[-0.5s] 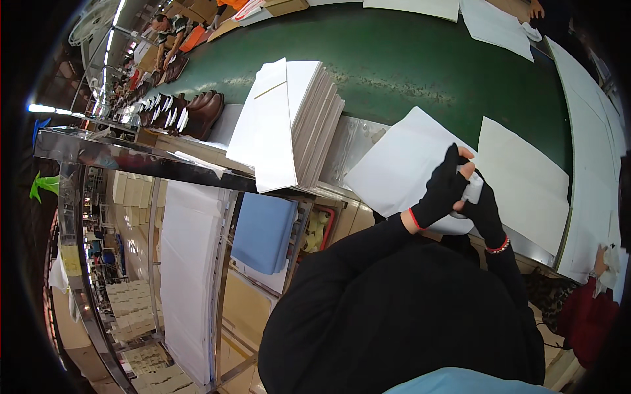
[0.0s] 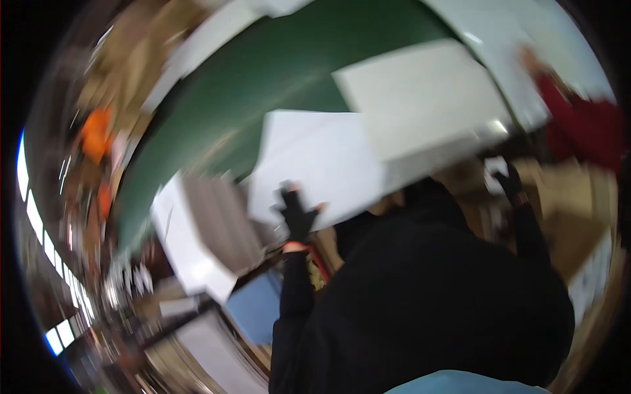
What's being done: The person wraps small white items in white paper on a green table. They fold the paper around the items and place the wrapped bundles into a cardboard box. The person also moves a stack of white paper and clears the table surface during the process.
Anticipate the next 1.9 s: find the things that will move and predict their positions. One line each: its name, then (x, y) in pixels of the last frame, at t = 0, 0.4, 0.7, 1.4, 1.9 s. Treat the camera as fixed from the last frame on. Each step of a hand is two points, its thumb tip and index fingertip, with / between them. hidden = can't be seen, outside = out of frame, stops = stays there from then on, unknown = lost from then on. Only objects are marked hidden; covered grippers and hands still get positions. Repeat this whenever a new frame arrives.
crumpled white paper bundle: (495, 174) (531, 230) hidden hidden hidden
off-white tissue paper sheet: (419, 100) (419, 100) (419, 100) (420, 110) (366, 136)
left hand: (323, 206)/(292, 185) (317, 199)/(290, 174) (309, 201)/(288, 172) (291, 193)/(286, 155) (314, 150)/(304, 145)
right hand: (495, 171)/(498, 165) (525, 226)/(535, 229) (517, 177)/(524, 173) (441, 112)/(441, 105) (427, 117)/(424, 114)

